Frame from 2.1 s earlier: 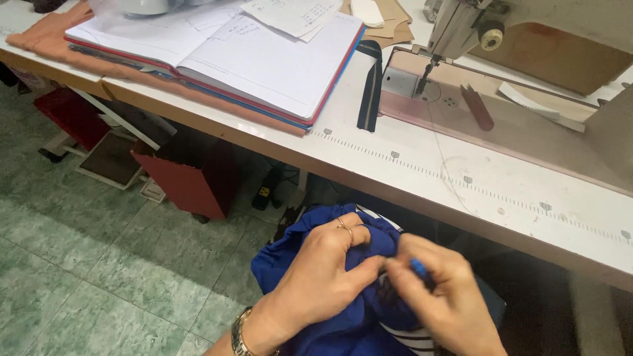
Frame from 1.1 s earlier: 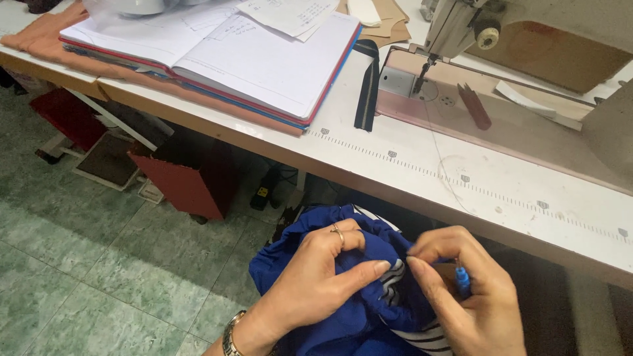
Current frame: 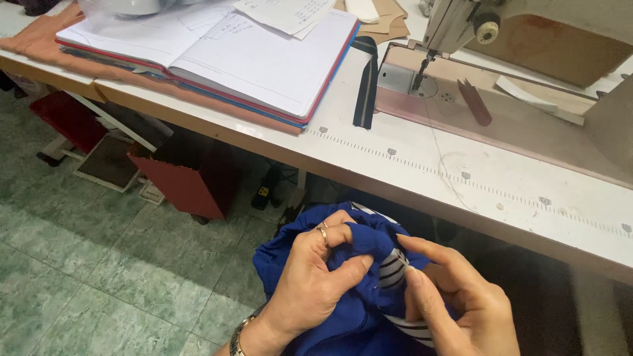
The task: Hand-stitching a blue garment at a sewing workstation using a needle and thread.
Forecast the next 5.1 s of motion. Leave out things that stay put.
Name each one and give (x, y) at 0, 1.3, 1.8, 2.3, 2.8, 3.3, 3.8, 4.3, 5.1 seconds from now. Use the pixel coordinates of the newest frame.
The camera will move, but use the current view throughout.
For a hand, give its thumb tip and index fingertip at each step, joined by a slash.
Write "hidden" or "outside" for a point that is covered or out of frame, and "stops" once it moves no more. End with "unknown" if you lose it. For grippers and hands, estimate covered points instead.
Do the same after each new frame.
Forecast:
left hand: (372, 256)/(385, 248) (371, 256)/(382, 250) (371, 258)/(381, 252) (373, 259)/(383, 253) (372, 260)/(382, 254) (375, 263)/(386, 261) (373, 262)/(384, 256) (375, 262)/(386, 253) (373, 266)/(387, 267)
right hand: (410, 275)/(398, 246) (407, 265)/(390, 243) (411, 268)/(392, 249) (404, 273)/(392, 251) (402, 272)/(392, 252) (406, 269)/(392, 256) (401, 276)/(393, 251) (407, 265)/(392, 252) (390, 269)/(396, 273)

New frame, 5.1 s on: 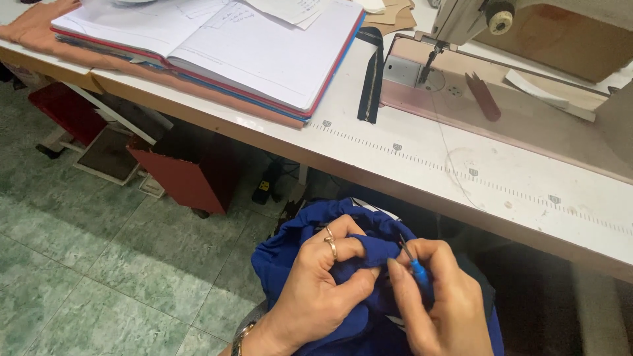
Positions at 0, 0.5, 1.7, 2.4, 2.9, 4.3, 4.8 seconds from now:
blue-handled seam ripper: (418, 271) hidden (408, 271) (408, 270) (403, 266) (412, 275) (415, 267)
left hand: (378, 266)/(394, 266) (379, 257)/(389, 252) (376, 259)/(388, 253) (376, 259)/(388, 251) (379, 263)/(390, 254) (380, 264)/(388, 263) (383, 271)/(396, 260)
right hand: (395, 268)/(401, 272) (430, 262)/(406, 253) (407, 272)/(395, 255) (405, 272)/(397, 253) (397, 270)/(399, 245) (410, 276)/(399, 254) (417, 268)/(402, 258)

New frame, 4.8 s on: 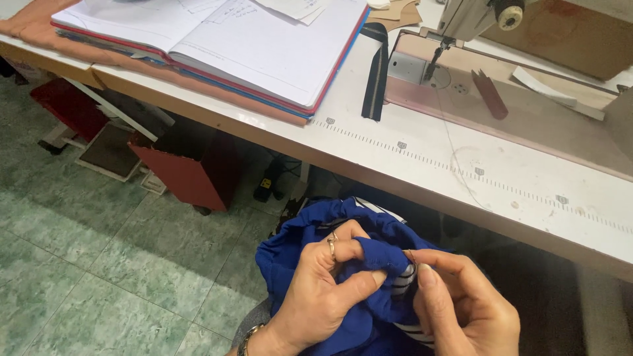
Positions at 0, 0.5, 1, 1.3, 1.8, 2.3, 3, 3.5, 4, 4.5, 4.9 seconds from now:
blue garment with striped trim: (368, 299) (368, 297) (368, 301) (374, 301) (379, 297) (381, 293) (364, 293) stops
blue-handled seam ripper: (419, 269) (416, 278) (444, 292) (433, 290) (449, 285) (437, 276) (419, 273) (405, 271) (413, 271) (409, 273) (406, 277)
left hand: (387, 273)/(399, 262) (384, 270)/(393, 266) (386, 271)/(396, 263) (384, 270)/(397, 270) (389, 276)/(404, 268) (386, 274)/(403, 264) (381, 261)/(394, 250) (382, 262)/(393, 252) (384, 263)/(394, 252) (383, 265)/(396, 255) (383, 263)/(395, 257)
right hand: (421, 270)/(406, 260) (413, 280)/(402, 259) (412, 276)/(417, 269) (395, 274)/(414, 272) (425, 274)/(431, 289) (425, 264)/(437, 263) (436, 270)/(413, 245) (408, 277)/(402, 249) (414, 275)/(404, 253) (409, 276)/(402, 254) (408, 281)/(401, 259)

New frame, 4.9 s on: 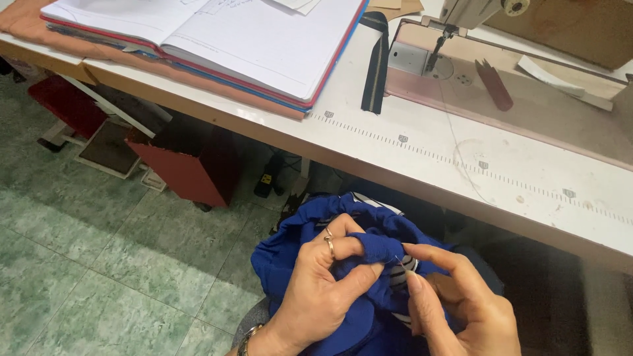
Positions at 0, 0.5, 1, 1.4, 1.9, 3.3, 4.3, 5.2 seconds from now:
blue-handled seam ripper: (408, 274) (420, 256) (411, 274) (439, 286) (473, 267) (395, 274) (403, 271) (434, 281)
left hand: (384, 261)/(397, 254) (390, 272)/(400, 260) (385, 265)/(398, 255) (387, 270)/(396, 266) (387, 273)/(403, 263) (385, 264)/(394, 265) (388, 267)/(398, 268) (388, 269)/(396, 271)
right hand: (410, 278)/(403, 256) (427, 261)/(412, 253) (411, 275)/(405, 255) (407, 269)/(415, 269) (451, 256)/(453, 258) (400, 278)/(393, 245) (408, 276)/(396, 253) (406, 267)/(410, 261)

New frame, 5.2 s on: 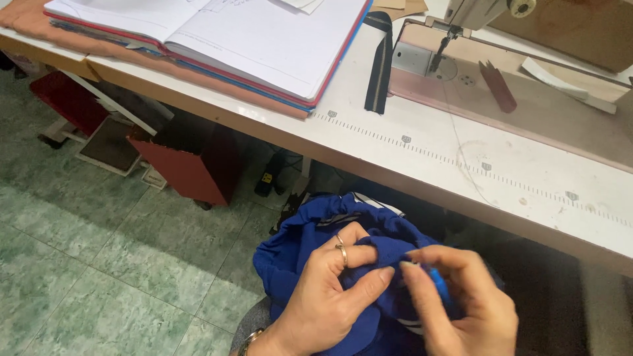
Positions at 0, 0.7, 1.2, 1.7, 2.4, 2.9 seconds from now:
blue-handled seam ripper: (437, 281) (447, 280) (452, 281) (478, 275) (498, 268) (484, 269)
left hand: (392, 269)/(399, 271) (391, 269)/(394, 279) (389, 269)/(393, 277) (383, 262)/(396, 260) (381, 257)/(392, 253) (367, 238)/(353, 262)
right hand: (410, 267)/(414, 261) (417, 265)/(425, 272) (421, 266)/(426, 268) (452, 260)/(456, 272) (476, 245)/(481, 260) (453, 262)/(447, 253)

